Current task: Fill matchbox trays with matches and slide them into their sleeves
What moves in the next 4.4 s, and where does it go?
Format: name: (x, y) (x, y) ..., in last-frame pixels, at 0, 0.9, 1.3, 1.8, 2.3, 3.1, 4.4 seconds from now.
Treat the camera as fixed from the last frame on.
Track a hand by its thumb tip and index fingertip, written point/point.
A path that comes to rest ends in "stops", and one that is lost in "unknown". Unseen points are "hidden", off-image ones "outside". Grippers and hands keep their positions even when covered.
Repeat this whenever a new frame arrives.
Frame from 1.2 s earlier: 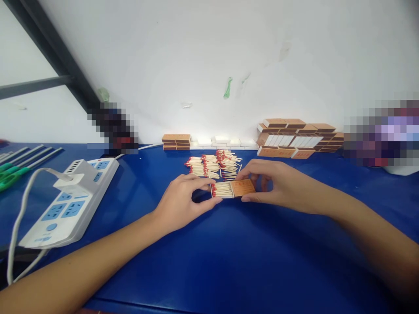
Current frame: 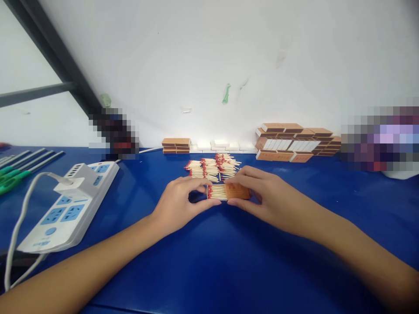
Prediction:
brown matchbox sleeve: (238, 191) (237, 187) (241, 192) (239, 195) (242, 191) (237, 187) (228, 193)
left hand: (219, 201)/(213, 185) (219, 198)/(213, 179) (223, 201)/(220, 185) (223, 205)/(221, 188) (221, 197)/(222, 180) (221, 192)/(219, 178) (219, 194)/(219, 175)
right hand: (232, 198)/(226, 188) (230, 199)/(222, 180) (224, 202)/(221, 189) (223, 207)/(223, 198) (222, 202)/(227, 194) (222, 197)/(222, 182) (217, 205)/(213, 188)

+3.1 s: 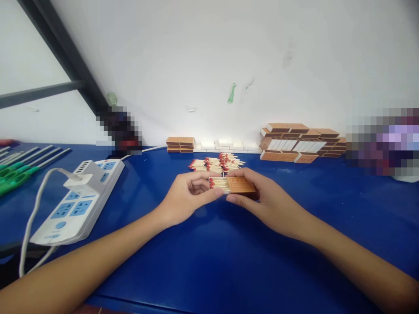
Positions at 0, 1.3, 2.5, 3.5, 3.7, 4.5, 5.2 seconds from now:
brown matchbox sleeve: (241, 186) (232, 192) (226, 186) (170, 136) stops
white matchbox tray: hidden hidden hidden hidden hidden (226, 143) (223, 200)
left hand: (226, 191)/(222, 177) (223, 192)/(222, 174) (227, 198)/(226, 185) (170, 137)/(169, 131) (197, 161)/(197, 156) (205, 177)/(208, 177) (224, 209)/(222, 196)
right hand: (226, 195)/(226, 181) (221, 204)/(217, 187) (219, 196)/(223, 168) (226, 189)/(222, 177) (233, 180)/(230, 178) (227, 142)/(227, 145) (234, 181)/(236, 178)

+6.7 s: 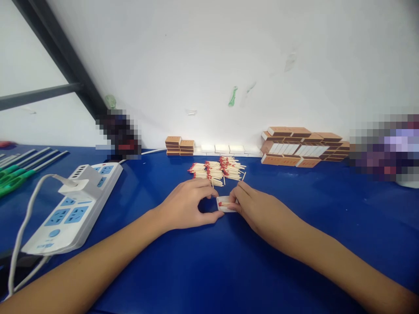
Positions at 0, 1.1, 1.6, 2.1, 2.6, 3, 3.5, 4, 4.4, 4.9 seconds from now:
small bunch of red-tipped matches: hidden (233, 178) (232, 179) (234, 178) (228, 199) (227, 200) (227, 200) (229, 205) stops
right hand: (231, 202)/(233, 206) (234, 179)/(238, 181) (235, 179)/(239, 182) (239, 178)/(241, 181) (232, 197)/(234, 201) (232, 197)/(232, 198) (233, 198)/(233, 198) (227, 205)/(227, 208) (230, 207)/(233, 213) (233, 201)/(235, 206)

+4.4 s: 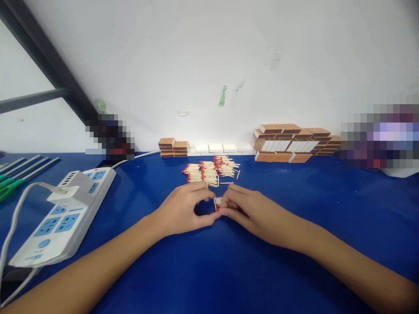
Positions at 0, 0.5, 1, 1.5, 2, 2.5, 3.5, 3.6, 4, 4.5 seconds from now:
small bunch of red-tipped matches: hidden hidden (227, 176) (226, 176) (228, 180) (229, 182) (224, 198) (224, 200) hidden hidden
right hand: (224, 208)/(228, 213) (226, 202)/(229, 207) (226, 177)/(226, 176) (227, 177)/(227, 178) (229, 180)/(233, 184) (230, 182)/(234, 187) (229, 194)/(230, 197) (231, 194)/(233, 196) (231, 187)/(232, 191) (231, 177)/(232, 179)

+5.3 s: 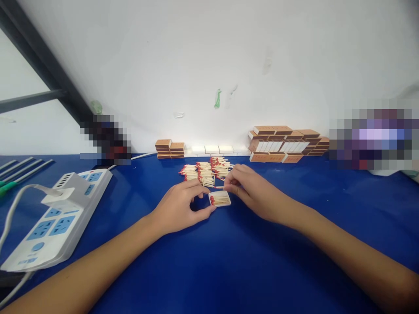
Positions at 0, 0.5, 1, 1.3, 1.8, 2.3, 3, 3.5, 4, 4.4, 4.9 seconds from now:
small bunch of red-tipped matches: (222, 187) (220, 197) (219, 198) hidden hidden hidden hidden hidden hidden hidden hidden
small bunch of red-tipped matches: hidden hidden hidden (225, 181) (223, 185) (218, 198) (218, 199) hidden hidden hidden hidden
right hand: (226, 185)/(229, 191) (223, 196)/(226, 200) (224, 197)/(227, 203) (227, 182)/(232, 181) (225, 184)/(229, 188) (222, 194)/(223, 199) (220, 198)/(223, 201) (223, 179)/(223, 178) (225, 181)/(229, 184) (227, 182)/(232, 186) (227, 183)/(232, 186)

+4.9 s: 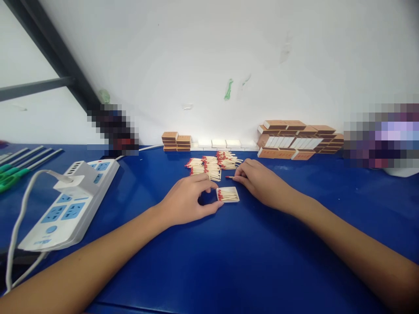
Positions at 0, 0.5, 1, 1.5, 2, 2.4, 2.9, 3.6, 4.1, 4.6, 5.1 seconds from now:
small bunch of red-tipped matches: (232, 177) (224, 194) (225, 192) (225, 192) (225, 192) hidden hidden hidden hidden hidden hidden
small bunch of red-tipped matches: hidden hidden hidden hidden hidden (227, 166) (228, 171) (226, 190) (227, 192) (228, 189) (225, 194)
right hand: (233, 176)/(237, 180) (228, 191)/(231, 196) (231, 189)/(234, 192) (230, 190)/(232, 193) (229, 192)/(225, 195) (232, 170)/(228, 166) (232, 172)/(235, 174) (231, 189)/(231, 190) (233, 188)/(237, 193) (234, 188)/(241, 193) (227, 190)/(231, 194)

